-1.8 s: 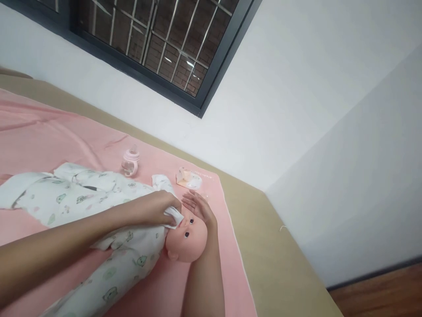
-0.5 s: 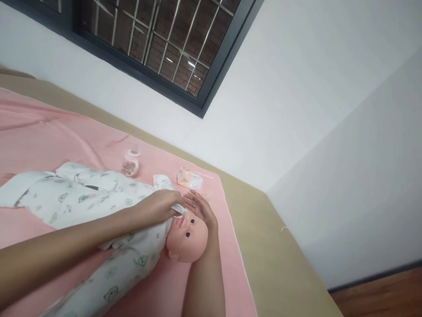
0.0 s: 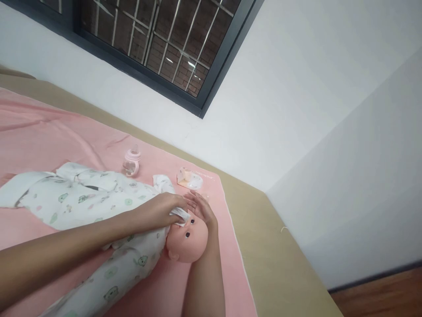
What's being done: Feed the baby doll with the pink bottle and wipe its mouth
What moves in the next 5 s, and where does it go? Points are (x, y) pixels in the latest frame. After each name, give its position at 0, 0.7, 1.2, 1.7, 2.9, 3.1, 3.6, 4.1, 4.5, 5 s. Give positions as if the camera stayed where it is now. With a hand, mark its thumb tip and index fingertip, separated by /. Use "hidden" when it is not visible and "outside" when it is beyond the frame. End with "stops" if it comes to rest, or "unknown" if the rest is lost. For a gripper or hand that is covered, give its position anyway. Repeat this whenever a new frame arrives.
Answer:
pink baby bottle: (131, 163) (131, 163) (131, 163) (131, 163) (131, 163) (130, 161) (131, 162) (131, 162) (133, 162) (132, 154)
white wipe: (180, 216) (179, 201) (175, 198) (187, 192) (188, 173) stops
left hand: (180, 219)/(183, 221) (181, 202)/(187, 197) (176, 200)/(182, 183) (172, 170)/(169, 160) (134, 157)/(127, 142) (132, 165)/(128, 145) (130, 171)/(132, 150) (133, 168)/(134, 154) (133, 169)/(135, 154) (137, 161)/(135, 148)
right hand: (196, 197)/(191, 193) (201, 196)/(194, 192) (192, 202)/(181, 197) (201, 190)/(195, 191) (198, 189)/(196, 184) (208, 190)/(205, 188) (204, 199)/(212, 192) stops

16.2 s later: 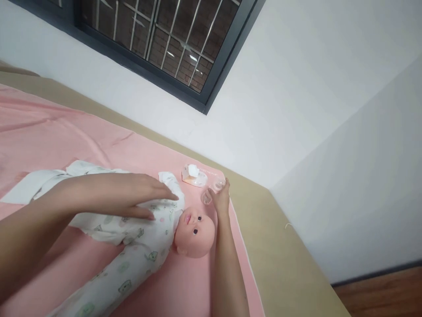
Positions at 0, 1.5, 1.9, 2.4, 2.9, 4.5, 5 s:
pink baby bottle: (219, 183) (174, 169) (144, 150) (134, 160) stops
clear bottle cap: (206, 197) (221, 173) (218, 187) (208, 198) stops
right hand: (210, 188)/(227, 179) (205, 176)/(214, 165) (211, 185)/(219, 183) (202, 198)/(216, 193) (211, 192)/(219, 193) (166, 180)/(169, 186) (161, 184)/(167, 191)

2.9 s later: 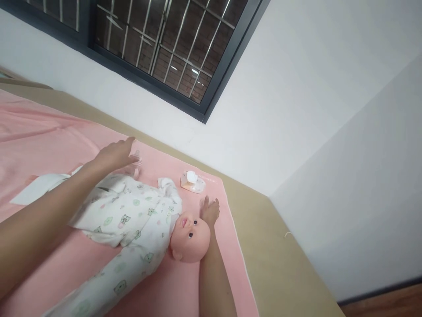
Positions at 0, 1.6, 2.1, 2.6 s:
baby doll in white pajamas: (129, 214) (134, 221) (134, 229) hidden
right hand: (208, 197)/(217, 198) (165, 185)/(167, 191) (160, 189)/(165, 195) unknown

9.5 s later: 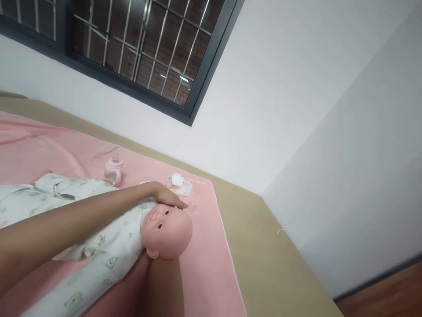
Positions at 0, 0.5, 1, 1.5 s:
baby doll in white pajamas: (109, 233) (109, 236) (110, 230) (112, 224)
left hand: (190, 210)/(181, 222) (197, 208)/(188, 209) unknown

